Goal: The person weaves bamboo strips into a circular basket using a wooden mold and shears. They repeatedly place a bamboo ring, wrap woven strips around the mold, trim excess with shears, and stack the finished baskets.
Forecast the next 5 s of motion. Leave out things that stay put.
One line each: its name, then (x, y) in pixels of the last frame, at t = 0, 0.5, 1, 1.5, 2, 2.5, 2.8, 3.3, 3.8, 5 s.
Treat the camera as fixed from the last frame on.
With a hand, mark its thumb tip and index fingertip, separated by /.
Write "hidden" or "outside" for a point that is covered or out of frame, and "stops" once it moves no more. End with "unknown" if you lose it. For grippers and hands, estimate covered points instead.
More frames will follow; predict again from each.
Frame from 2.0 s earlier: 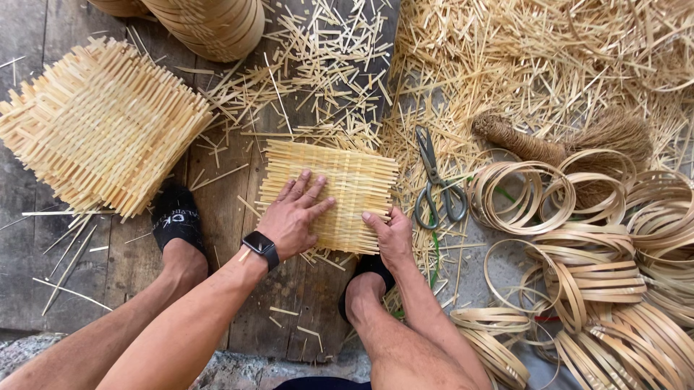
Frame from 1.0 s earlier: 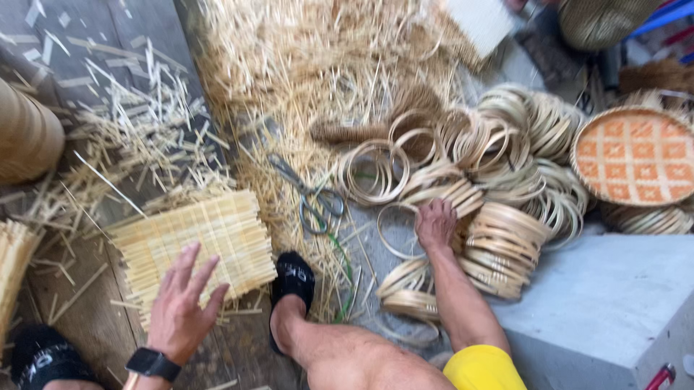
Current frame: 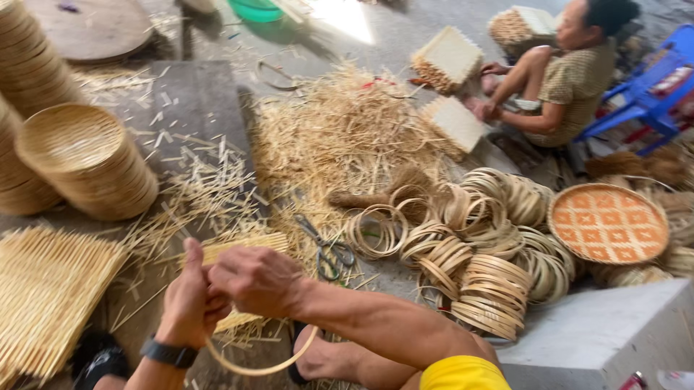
woven bamboo mat (basket body): (241, 265) (241, 265) (241, 265) (241, 265) (241, 265) (241, 265) (241, 265) (241, 265) (241, 266) (235, 282)
thin bamboo ring: (260, 323) (209, 255) (221, 282) (228, 273) (238, 282) stops
left hand: (185, 244)/(205, 285) (132, 243)/(162, 244) (173, 243)/(170, 267) (186, 260)/(183, 265) (201, 287)/(195, 283) (203, 287)/(196, 284) (204, 286)/(197, 284) (201, 287)/(196, 285) (231, 253)/(233, 248) (227, 251)/(226, 259)
right hand: (209, 282)/(227, 279) (262, 219)/(246, 233) (263, 233)/(253, 257) (266, 258)/(267, 254) (270, 269)/(272, 261) (269, 268)/(271, 262) (272, 269)/(274, 263) (273, 272)/(276, 267) (226, 311)/(217, 275) (235, 243)/(251, 262)

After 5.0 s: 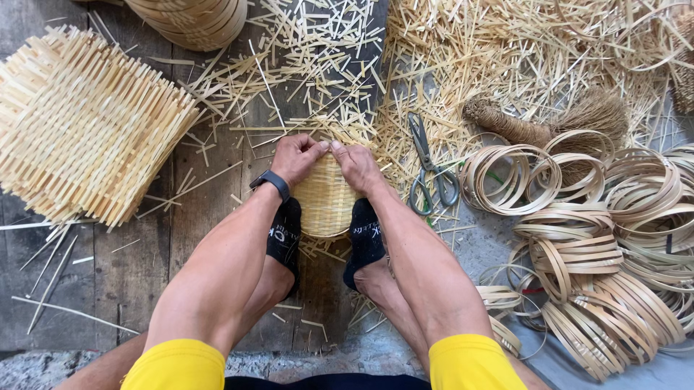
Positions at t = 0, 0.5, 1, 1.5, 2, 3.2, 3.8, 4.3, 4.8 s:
woven bamboo mat (basket body): (325, 192) (333, 200) (330, 165) (328, 162) (322, 166) (328, 179) (332, 208) (325, 208) (317, 207)
thin bamboo ring: (325, 192) (331, 196) (323, 194) (322, 192) (318, 195) (326, 208) (328, 207) (323, 209) (314, 207)
metal shears: (427, 167) (427, 167) (427, 174) (422, 194) (376, 231) (394, 199) (378, 192) (386, 203) (388, 198)
round wooden mold with block handle: hidden (331, 201) (322, 194) (326, 192) (323, 195) (332, 209) (333, 207) (327, 210) (317, 207)
left hand: (325, 145)/(320, 153) (339, 181)/(332, 160) (323, 232)/(305, 202) (337, 219)/(321, 163) (331, 220)/(324, 169) (329, 238)/(347, 196) (338, 236)/(324, 178) (323, 242)/(339, 184) (321, 242)/(321, 174)
right hand: (337, 141)/(347, 169) (457, 145)/(448, 161) (425, 212)/(440, 201) (411, 224)/(415, 212) (359, 238)/(365, 253) (397, 208)/(415, 202) (390, 203)/(402, 200) stops

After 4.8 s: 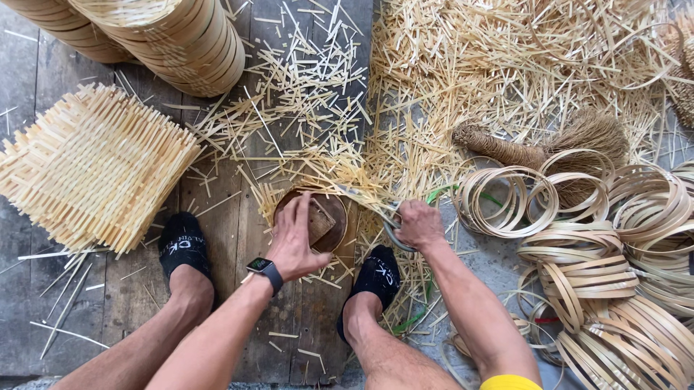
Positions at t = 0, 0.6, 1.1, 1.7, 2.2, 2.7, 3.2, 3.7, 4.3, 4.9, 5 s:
thin bamboo ring: (310, 221) (310, 227) (313, 224) (315, 225) (316, 226) (322, 227) (330, 234) (332, 233) (330, 235) (327, 215) (327, 216)
metal shears: (388, 212) (381, 218) (378, 213) (381, 220) (387, 216) (390, 208) (420, 193) stops
round wooden mold with block handle: (313, 221) (313, 227) (316, 224) (318, 224) (317, 226) (324, 227) (331, 238) (333, 235) (330, 236) (329, 215) (329, 216)
left hand: (318, 255)/(315, 190) (304, 247)/(333, 215) (326, 251)/(305, 196) (328, 252)/(314, 196) (316, 258)/(323, 199) (330, 262)/(340, 204) (329, 203)/(323, 199) (334, 199)/(327, 197) (303, 229)/(295, 224) (308, 235)/(311, 232) (306, 232)/(306, 223)
right hand: (396, 220)/(408, 217) (383, 226)/(404, 217) (380, 224)/(399, 212) (377, 228)/(401, 223) (396, 214)/(404, 214) (395, 216)/(409, 217) (364, 227)/(367, 219) (361, 222)/(363, 224) (361, 237)/(362, 236) (352, 231)/(350, 236) (361, 226)/(357, 228)

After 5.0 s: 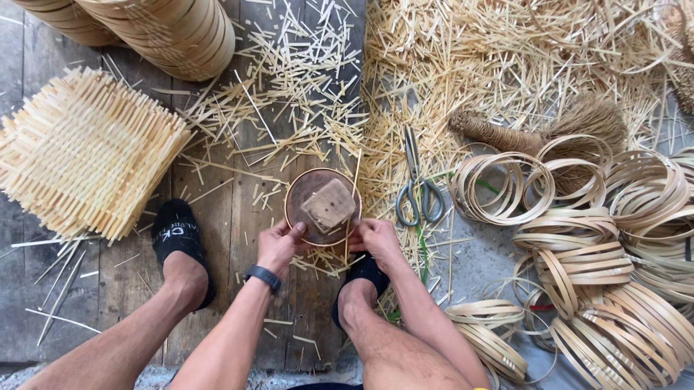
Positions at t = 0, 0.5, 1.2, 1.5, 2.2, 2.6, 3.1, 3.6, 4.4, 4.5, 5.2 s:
woven bamboo mat (basket body): hidden (325, 200) (341, 191) (348, 190) (288, 197) (292, 145) outside outside outside stops
thin bamboo ring: (322, 207) (327, 206) (340, 196) (347, 196) (288, 197) (292, 145) outside outside outside stops
round wooden mold with block handle: (324, 207) (334, 212) (341, 207) (345, 206) (354, 247) (341, 249) (340, 248) (340, 246) (304, 202) (303, 205) (302, 200)
square woven bamboo mat: (92, 153) (92, 153) (92, 153) (92, 153) (92, 153) (92, 153) (92, 153) (92, 153) (92, 153) (92, 153) (59, 136)
left hand: (301, 223)/(301, 214) (297, 206)/(295, 193) (324, 192)/(324, 186) (329, 190)/(329, 181) (296, 189)/(284, 182) (273, 187)/(293, 179) outside outside (218, 177)/(205, 148) (168, 169)/(111, 124) (76, 140)/(78, 144)
right hand: (357, 217)/(353, 219) (329, 232)/(356, 204) (324, 229)/(358, 202) (333, 229)/(365, 201) (373, 259)/(364, 229) (354, 267)/(354, 231) (355, 264)/(353, 230) (352, 261)/(353, 229) (329, 213)/(326, 218) (336, 220)/(332, 224) (351, 218)/(342, 219)

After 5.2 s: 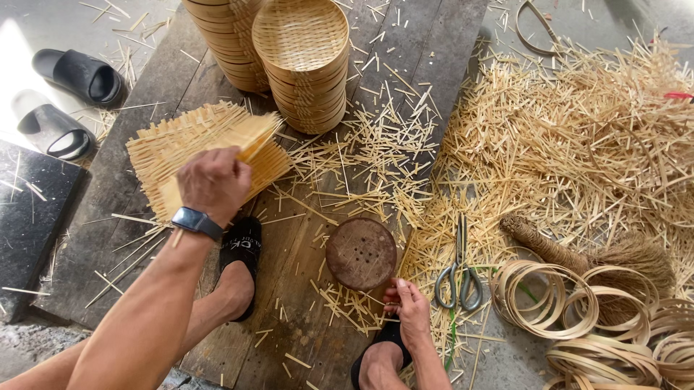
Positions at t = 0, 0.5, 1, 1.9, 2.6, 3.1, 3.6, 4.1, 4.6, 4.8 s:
square woven bamboo mat: (233, 163) (372, 255) (370, 256) (373, 251) (389, 249) stops
square woven bamboo mat: (222, 155) (386, 283) (230, 144) (223, 208) stops
thin bamboo ring: hidden hidden hidden hidden (557, 303) (568, 312) (461, 309) (419, 375) (414, 253) (412, 288)
left hand: (238, 160)/(237, 163) (363, 289)/(371, 273) (205, 167)/(212, 157) (336, 245)/(326, 233) (332, 232)/(305, 202) (382, 232)/(374, 208) (418, 240)/(443, 254) (424, 238)/(401, 298) (362, 202)/(373, 224) (379, 216)/(375, 231)
right hand: (402, 282)/(391, 281) (428, 282)/(402, 270) (399, 277)/(400, 270) (400, 272)/(402, 266) (528, 327)/(523, 321) (553, 341)/(544, 329) (531, 340)/(565, 297) (407, 301)/(417, 295) (512, 265)/(481, 261) (495, 265)/(468, 279)

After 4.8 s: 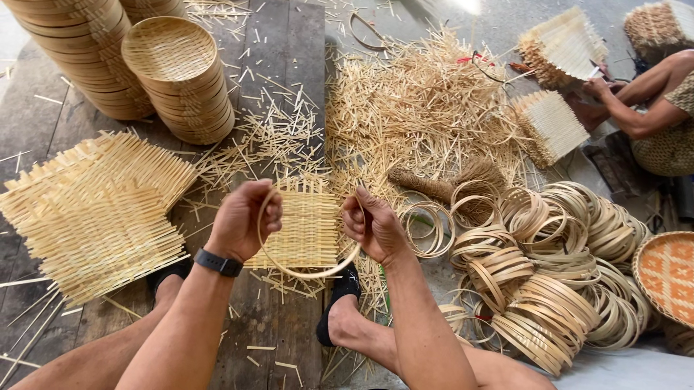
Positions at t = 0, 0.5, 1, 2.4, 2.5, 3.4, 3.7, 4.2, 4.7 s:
thin bamboo ring: (310, 227) (302, 241) (291, 232) (290, 234) (293, 236) (295, 243) (296, 244) (290, 242) (284, 249)
left hand: (267, 179)/(267, 192) (270, 195)/(259, 209) (257, 219)/(254, 216) (259, 230)/(251, 230) (261, 227)/(253, 230) (292, 207)/(293, 204) (293, 209)/(293, 208) (289, 205)/(291, 204) (286, 212)/(284, 217)
right hand: (361, 189)/(347, 207) (335, 200)/(350, 226) (327, 230)/(331, 225) (323, 232)/(326, 230) (323, 229)/(326, 229) (286, 253)/(283, 269) (287, 265)/(286, 278) (293, 206)/(301, 207) (299, 212)/(300, 215)

